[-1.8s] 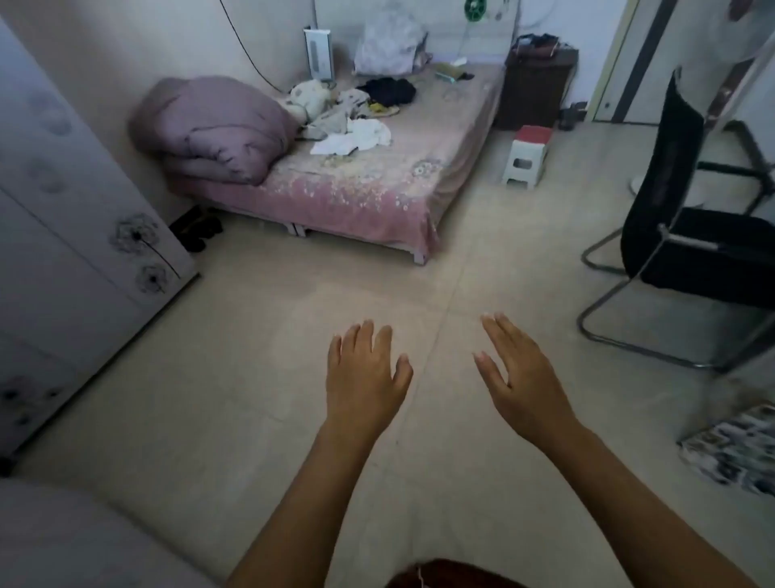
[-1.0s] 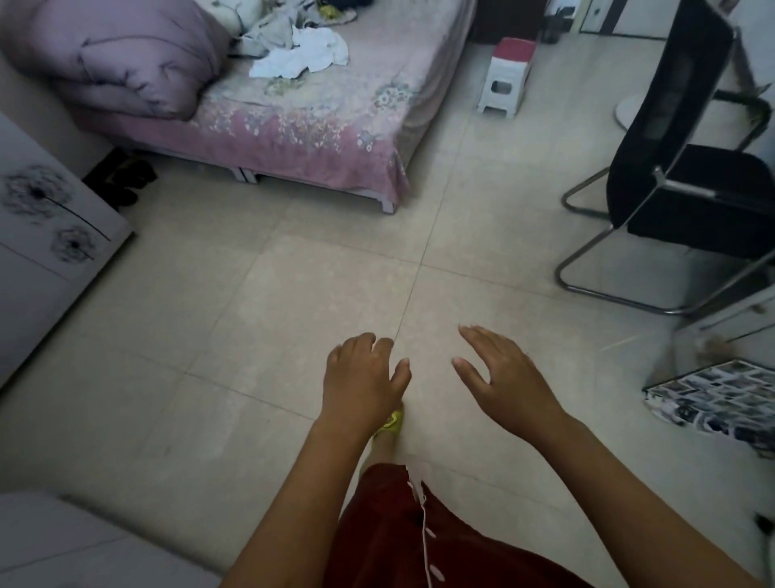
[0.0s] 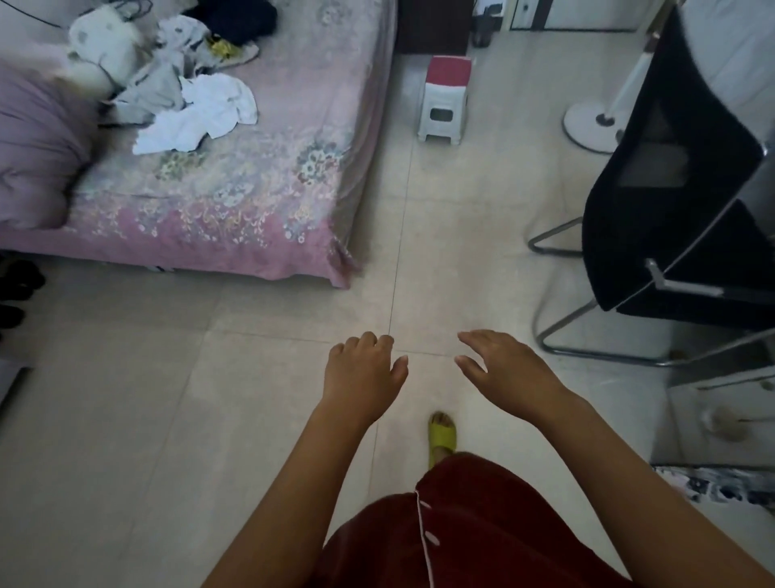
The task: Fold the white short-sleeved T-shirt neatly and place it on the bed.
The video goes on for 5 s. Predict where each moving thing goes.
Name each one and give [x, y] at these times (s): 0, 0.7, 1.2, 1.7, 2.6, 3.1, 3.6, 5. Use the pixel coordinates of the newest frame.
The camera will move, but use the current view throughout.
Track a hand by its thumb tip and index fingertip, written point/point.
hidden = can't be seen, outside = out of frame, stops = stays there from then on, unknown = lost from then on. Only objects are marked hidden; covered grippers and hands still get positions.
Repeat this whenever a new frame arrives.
left hand: [404, 350]/[389, 335] [413, 151]/[400, 158] [402, 57]/[392, 68] outside outside outside outside [303, 72]/[292, 84]
right hand: [457, 351]/[457, 325] [452, 147]/[451, 144] [435, 52]/[435, 56] outside outside outside outside [310, 53]/[294, 64]

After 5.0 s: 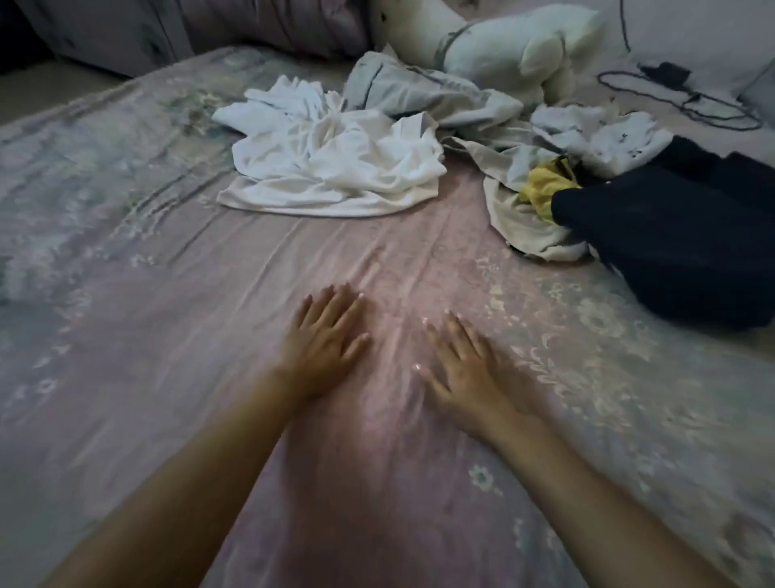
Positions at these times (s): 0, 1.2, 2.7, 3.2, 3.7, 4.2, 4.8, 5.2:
white short-sleeved T-shirt: [341, 167] [343, 179] [400, 408] [434, 453] [419, 416] [438, 336] [567, 228] [573, 242]
left hand: [370, 338]/[357, 309] [349, 278]/[347, 237] [523, 585]/[524, 504] [497, 372]/[501, 315] [561, 167]/[498, 167] unknown
right hand: [422, 369]/[423, 320] [411, 235]/[403, 235] [532, 378]/[527, 346] [513, 347]/[511, 336] [562, 453]/[529, 434] outside unknown

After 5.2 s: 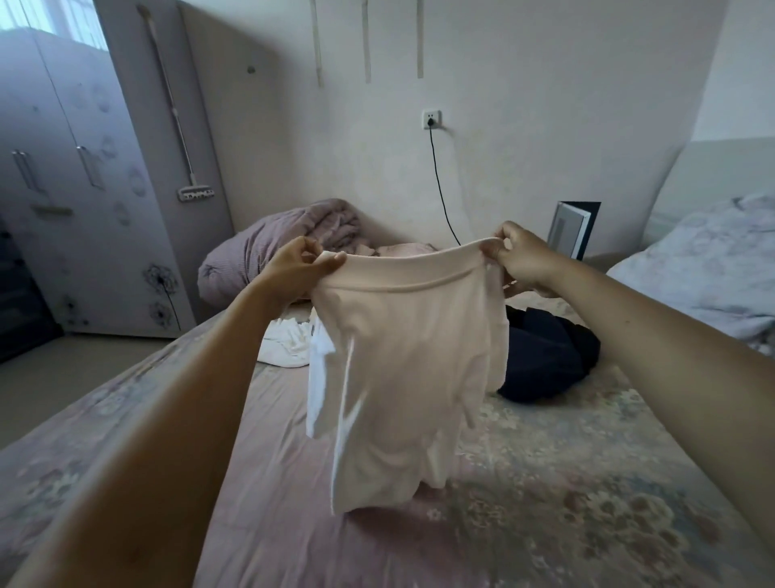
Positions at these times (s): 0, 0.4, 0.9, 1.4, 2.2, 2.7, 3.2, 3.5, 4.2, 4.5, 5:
white short-sleeved T-shirt: [406, 370] [424, 351] [420, 338] [389, 300] [409, 456] [416, 482] [419, 473] [416, 472] [393, 477] [398, 474] [403, 484]
left hand: [344, 255]/[324, 259] [339, 280]/[333, 250] [328, 276]/[321, 259] [314, 227]/[310, 228] [340, 539]/[358, 522] [358, 585]/[373, 527] [333, 462]/[316, 462] [299, 462]/[295, 461] outside/[359, 523] [366, 566]/[363, 539] [330, 564]/[352, 524]
right hand: [482, 241]/[486, 249] [496, 215]/[494, 210] [499, 211]/[498, 225] [462, 207]/[468, 219] [488, 512]/[478, 509] [500, 538]/[505, 542] [372, 495]/[369, 462] [332, 545]/[345, 511] [437, 566]/[439, 498] [475, 555]/[464, 514] [517, 549]/[489, 525]

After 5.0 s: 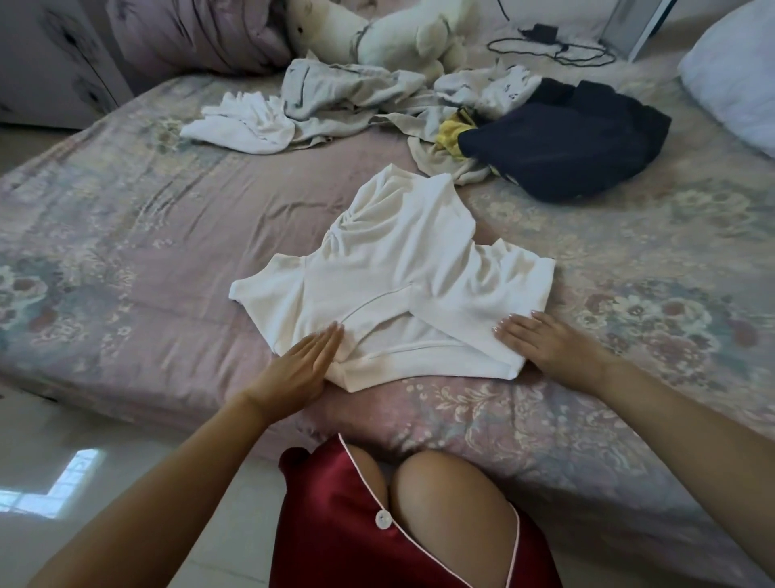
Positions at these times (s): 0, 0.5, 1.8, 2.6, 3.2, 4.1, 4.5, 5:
white short-sleeved T-shirt: [403, 281] [407, 293] [411, 292] [409, 298] [404, 284] [411, 288] [403, 288] [395, 292]
left hand: [317, 357]/[341, 321] [348, 330]/[348, 314] [356, 182]/[367, 179] [330, 194]/[331, 188] [308, 154]/[299, 161] [329, 180]/[318, 187] [387, 211]/[377, 187] [424, 294]/[423, 266]
right hand: [528, 347]/[499, 325] [504, 340]/[499, 329] [464, 208]/[468, 199] [480, 186]/[471, 174] [487, 161]/[483, 159] [462, 176]/[473, 178] [420, 210]/[424, 186] [479, 246]/[484, 223]

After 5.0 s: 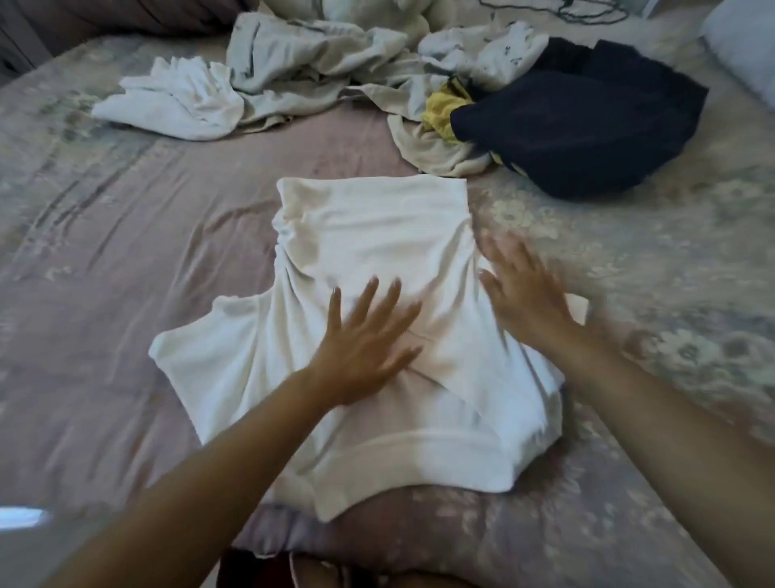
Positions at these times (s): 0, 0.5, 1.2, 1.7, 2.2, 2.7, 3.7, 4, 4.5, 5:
white short-sleeved T-shirt: [375, 333] [379, 331] [389, 328] [388, 317] [390, 333] [358, 330] [365, 336] [369, 342] [372, 354] [369, 348]
left hand: [414, 343]/[411, 297] [582, 417]/[549, 340] [568, 301]/[563, 289] [562, 308]/[554, 281] [503, 272]/[515, 274] [464, 303]/[462, 263] [422, 290]/[408, 301] [454, 332]/[434, 333] [493, 504]/[484, 510] [516, 511]/[509, 502]
right hand: [485, 267]/[490, 234] [585, 312]/[592, 318] [630, 309]/[638, 301] [635, 315]/[629, 308] [565, 313]/[576, 306] [494, 407]/[492, 357] [524, 439]/[538, 418] [519, 440]/[544, 431] [526, 430]/[536, 432] [450, 361]/[459, 367]

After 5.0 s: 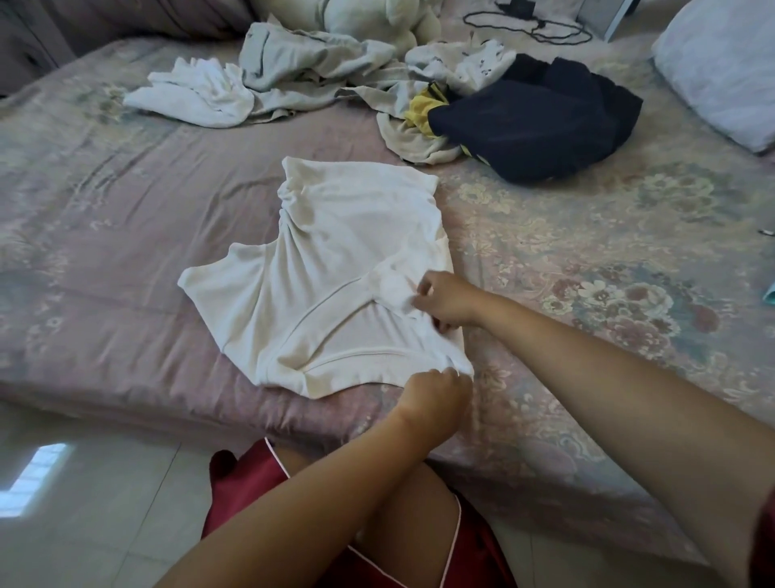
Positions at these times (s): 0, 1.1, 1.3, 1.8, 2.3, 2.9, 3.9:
left hand: [458, 402]/[454, 396] [244, 276]/[220, 282] [213, 281]/[186, 294] [175, 284]/[169, 287] [331, 285]/[317, 276] [304, 349]/[311, 321] [304, 390]/[300, 312]
right hand: [412, 289]/[420, 296] [375, 295]/[382, 265] [292, 324]/[309, 307] [254, 408]/[271, 378] [336, 256]/[349, 263] [298, 258]/[315, 242] [343, 299]/[342, 260]

